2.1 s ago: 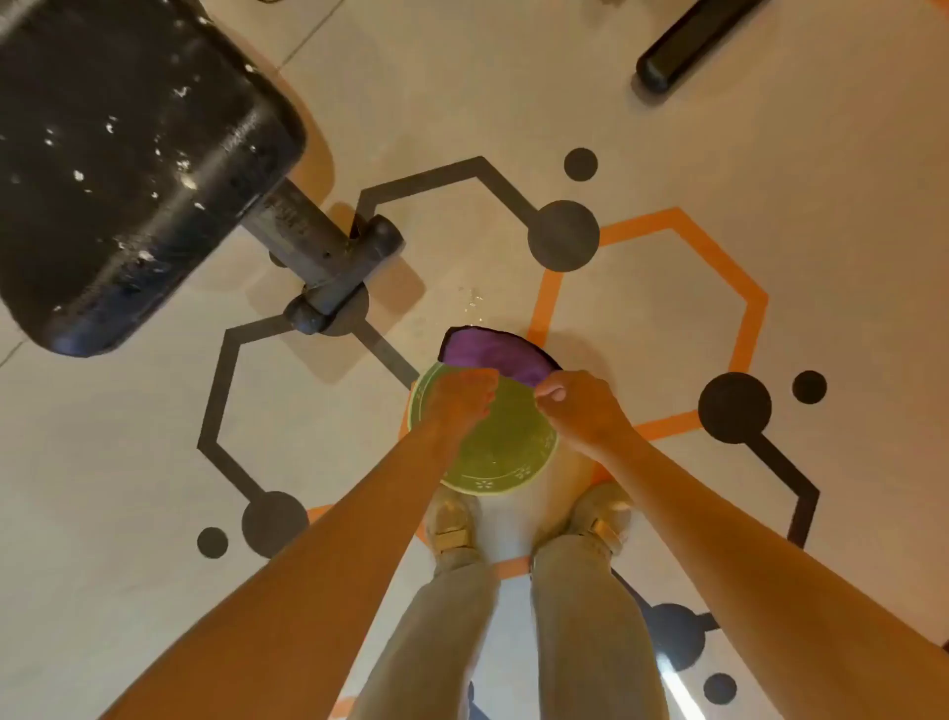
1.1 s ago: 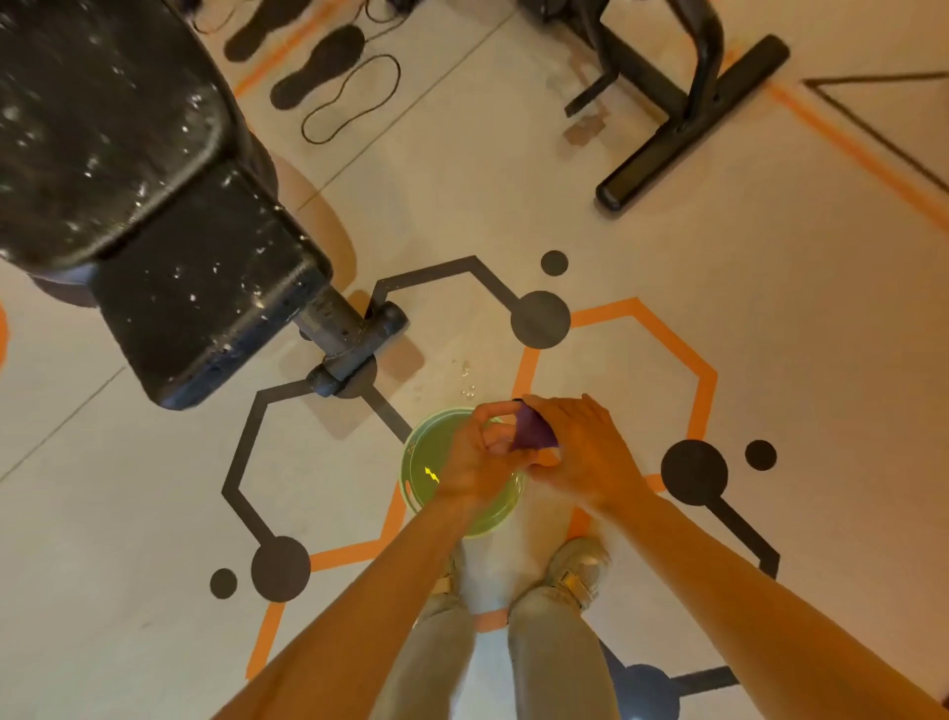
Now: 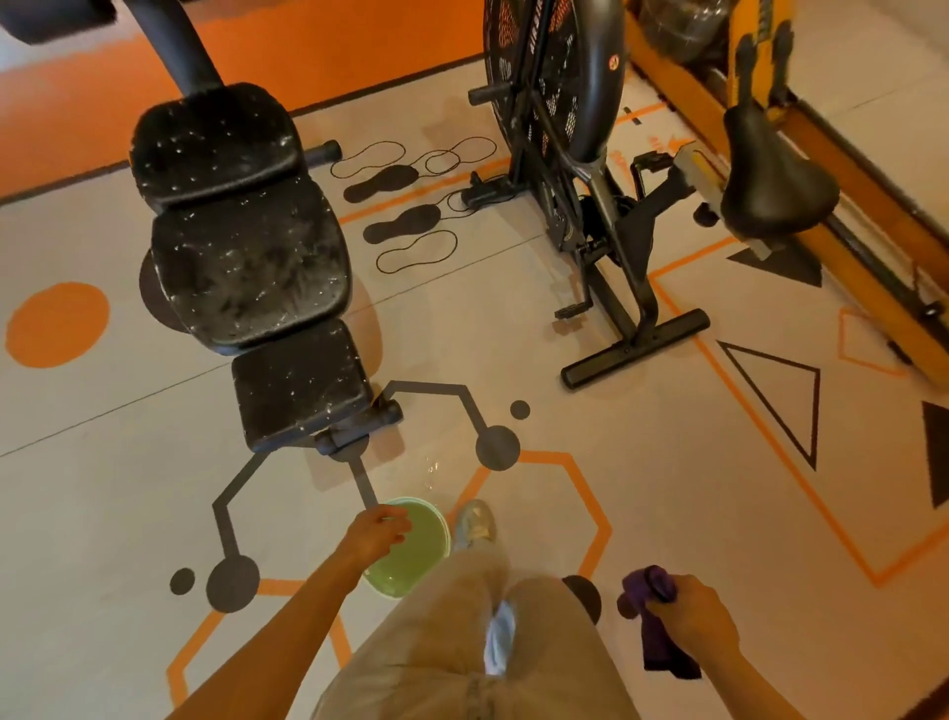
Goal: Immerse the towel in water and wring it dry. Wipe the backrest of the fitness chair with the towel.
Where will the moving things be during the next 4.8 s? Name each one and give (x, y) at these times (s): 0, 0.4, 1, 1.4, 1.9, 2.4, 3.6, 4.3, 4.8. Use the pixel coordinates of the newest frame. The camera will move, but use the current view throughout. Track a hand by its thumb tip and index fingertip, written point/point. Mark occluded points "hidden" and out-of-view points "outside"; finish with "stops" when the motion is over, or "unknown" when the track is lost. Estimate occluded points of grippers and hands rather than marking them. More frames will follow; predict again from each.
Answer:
purple towel with black trim: (657, 621) (622, 413) (583, 248) (482, 152) (316, 70) (254, 71) (232, 87) (236, 107) (211, 95)
left hand: (406, 531)/(406, 523) (400, 473)/(402, 469) (391, 291)/(396, 288) (328, 235)/(333, 238) (264, 142)/(265, 138) (227, 99)/(218, 96) (218, 121)/(202, 117) (217, 121)/(201, 116) (186, 133)/(167, 128)
right hand: (652, 599)/(654, 599) (617, 400)/(623, 408) (569, 237)/(578, 249) (474, 142)/(481, 150) (318, 62)/(320, 66) (252, 57)/(249, 59) (231, 94)/(224, 79) (240, 118)/(229, 108) (213, 100)/(207, 92)

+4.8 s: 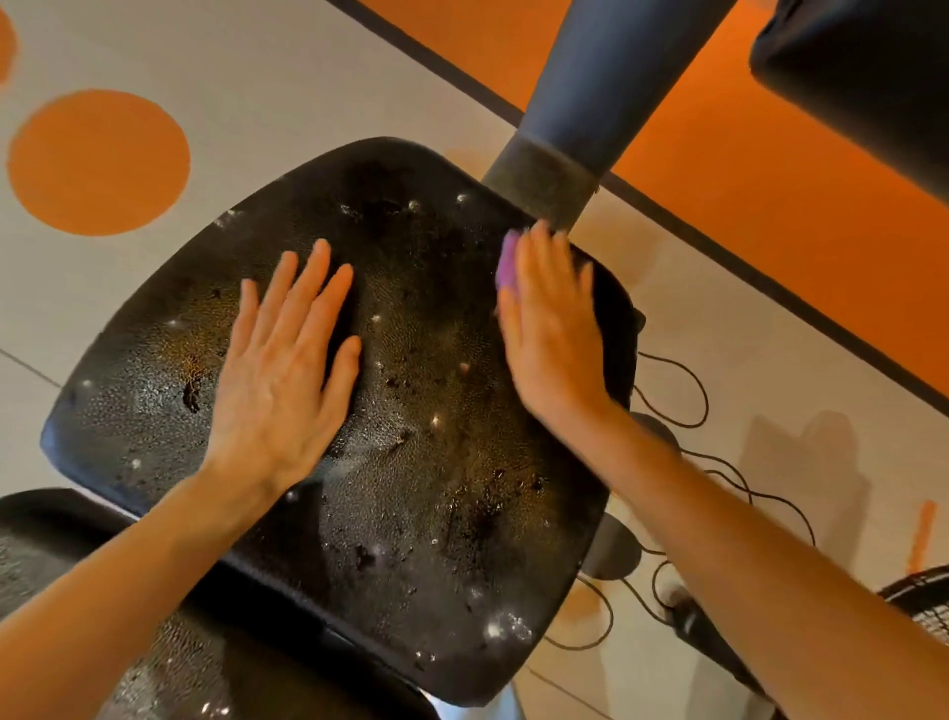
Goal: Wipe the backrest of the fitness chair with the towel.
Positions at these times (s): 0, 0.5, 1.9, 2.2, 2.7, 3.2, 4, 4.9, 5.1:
purple towel with black trim: (526, 264) (526, 223) (416, 177) (370, 146) (410, 148) (516, 206) (488, 191) (365, 175) (304, 204)
left hand: (352, 334)/(339, 263) (343, 337)/(329, 266) (344, 336)/(330, 266) (344, 336)/(330, 266) (344, 338)/(330, 268) (343, 339)/(329, 269) (340, 333)/(318, 256) (209, 371)/(150, 301) (209, 371)/(151, 301)
right hand: (513, 288)/(531, 239) (509, 232)/(544, 192) (412, 194)/(401, 140) (356, 150)/(360, 102) (396, 151)/(399, 127) (508, 197)/(512, 197) (484, 192)/(493, 168) (336, 188)/(367, 136) (297, 225)/(290, 163)

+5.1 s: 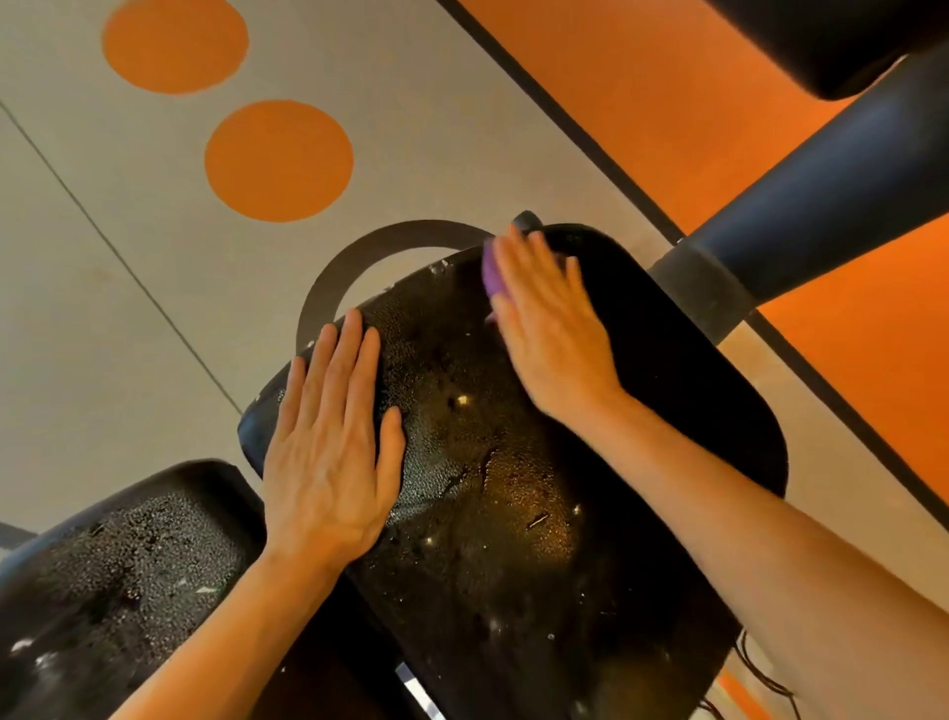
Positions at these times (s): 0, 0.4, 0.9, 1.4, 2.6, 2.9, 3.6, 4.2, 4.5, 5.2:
purple towel with black trim: (510, 272) (506, 245) (575, 226) (496, 421) (413, 323) (381, 326) (268, 422) (378, 532) (288, 445) (383, 568)
left hand: (396, 403)/(367, 326) (394, 401)/(365, 325) (391, 400)/(364, 325) (360, 428)/(322, 342) (311, 491)/(260, 403) (308, 488)/(257, 404) (230, 558)/(174, 476) (233, 561)/(174, 481) (231, 562)/(170, 481) (227, 566)/(168, 487)
right hand: (501, 290)/(507, 233) (500, 262)/(505, 207) (564, 226)/(580, 196) (483, 462)/(482, 385) (405, 356)/(405, 290) (368, 347)/(370, 282) (286, 466)/(235, 404) (389, 586)/(350, 516) (295, 498)/(260, 430) (387, 617)/(353, 550)

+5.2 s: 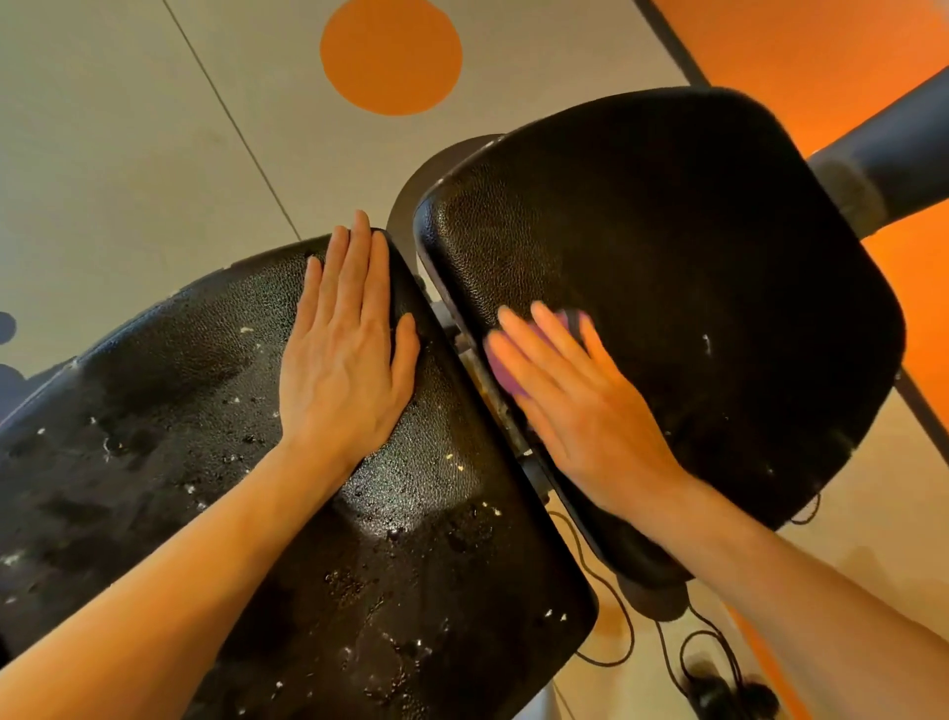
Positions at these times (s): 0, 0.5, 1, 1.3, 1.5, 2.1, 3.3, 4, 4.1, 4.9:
purple towel with black trim: (529, 349) (552, 363) (583, 345) (639, 477) (631, 350) (645, 452) (778, 307) (781, 356) (790, 352) (775, 425)
left hand: (406, 311)/(370, 230) (504, 425)/(496, 338) (507, 441)/(498, 361) (506, 442)/(504, 363) (507, 443)/(507, 365) (508, 447)/(506, 367) (558, 493)/(556, 402) (558, 497)/(552, 403) (558, 495)/(555, 404) (617, 519)/(595, 417)
right hand: (525, 391)/(505, 329) (534, 401)/(519, 337) (564, 375)/(562, 313) (631, 516)/(620, 449) (601, 305)/(600, 261) (657, 471)/(641, 412) (782, 296)/(792, 274) (780, 356)/(770, 320) (793, 355)/(802, 317) (758, 440)/(766, 396)

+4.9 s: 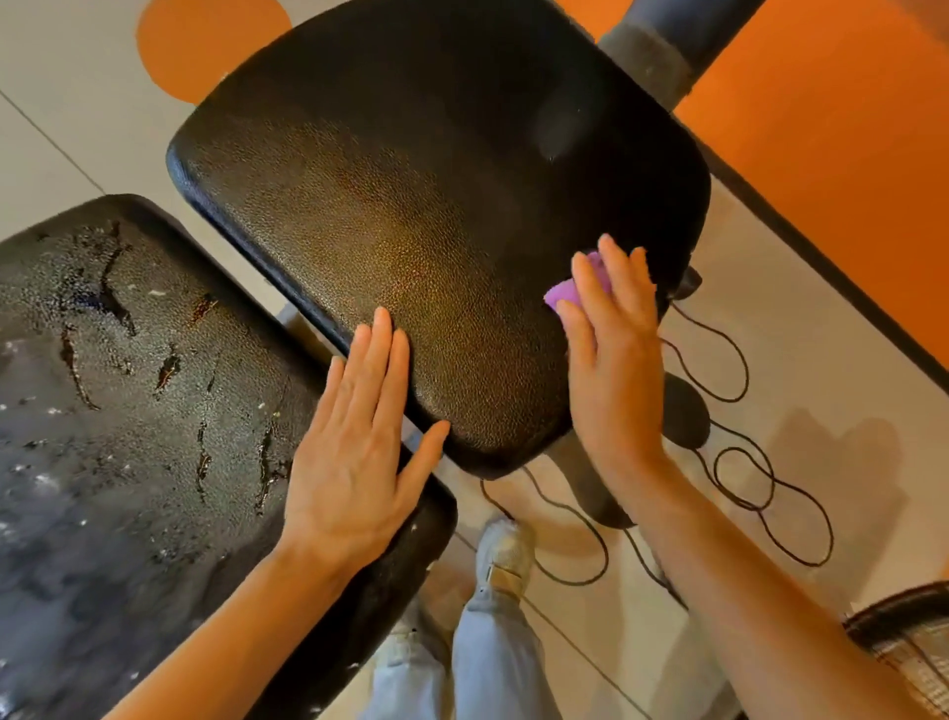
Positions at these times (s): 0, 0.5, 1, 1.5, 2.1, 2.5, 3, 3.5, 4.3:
purple towel with black trim: (583, 288) (548, 389) (565, 396) (575, 344) (528, 487) (603, 411) (548, 461) (571, 454) (661, 373)
left hand: (447, 420)/(403, 327) (448, 420)/(402, 329) (450, 418)/(404, 328) (449, 421)/(402, 328) (506, 430)/(538, 365) (512, 423)/(567, 385) (509, 421)/(563, 382) (534, 429)/(577, 382) (623, 280)/(653, 238)
right hand: (568, 306)/(572, 263) (541, 388)/(539, 342) (553, 419)/(537, 372) (566, 355)/(564, 320) (520, 464)/(586, 449) (604, 422)/(628, 394) (541, 444)/(593, 420) (564, 443)/(604, 414) (657, 357)/(688, 335)

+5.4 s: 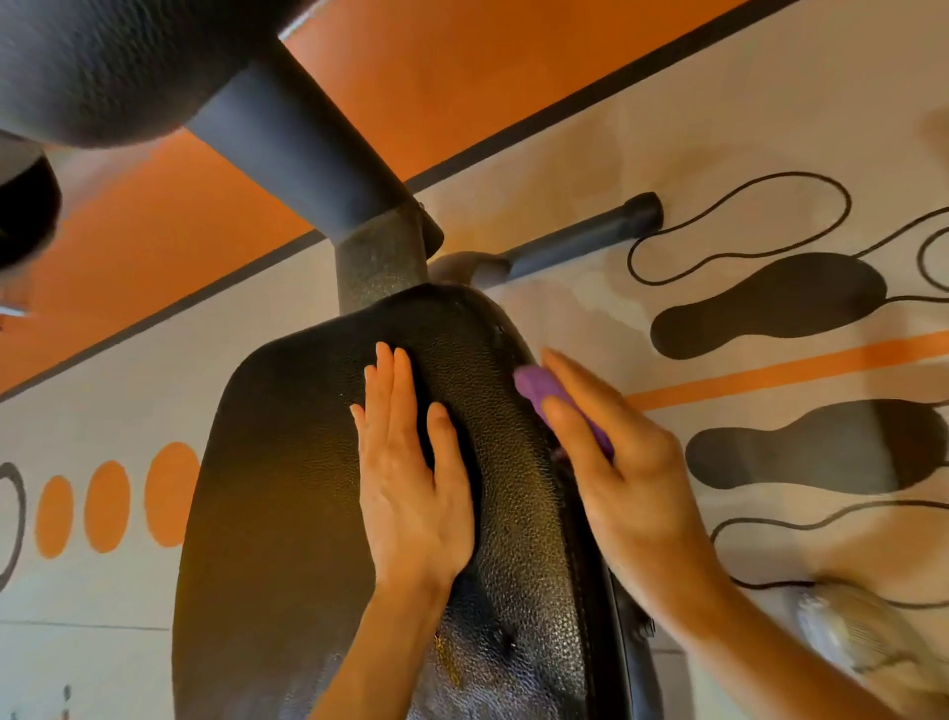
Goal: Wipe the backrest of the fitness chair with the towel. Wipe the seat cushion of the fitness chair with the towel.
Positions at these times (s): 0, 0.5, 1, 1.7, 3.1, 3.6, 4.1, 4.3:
purple towel with black trim: (559, 407) (544, 410) (484, 302) (492, 341) (342, 358) (394, 546) (391, 689) (314, 400)
left hand: (432, 405)/(395, 346) (432, 406)/(394, 346) (433, 406)/(394, 345) (434, 403)/(393, 346) (256, 578)/(226, 527) (263, 542)/(231, 503) (264, 542)/(232, 502) (250, 543)/(213, 507)
right hand: (545, 405)/(529, 358) (525, 410)/(519, 351) (465, 297)/(456, 282) (478, 352)/(465, 309) (324, 366)/(310, 329) (412, 534)/(371, 518) (407, 661)/(376, 669) (327, 403)/(302, 381)

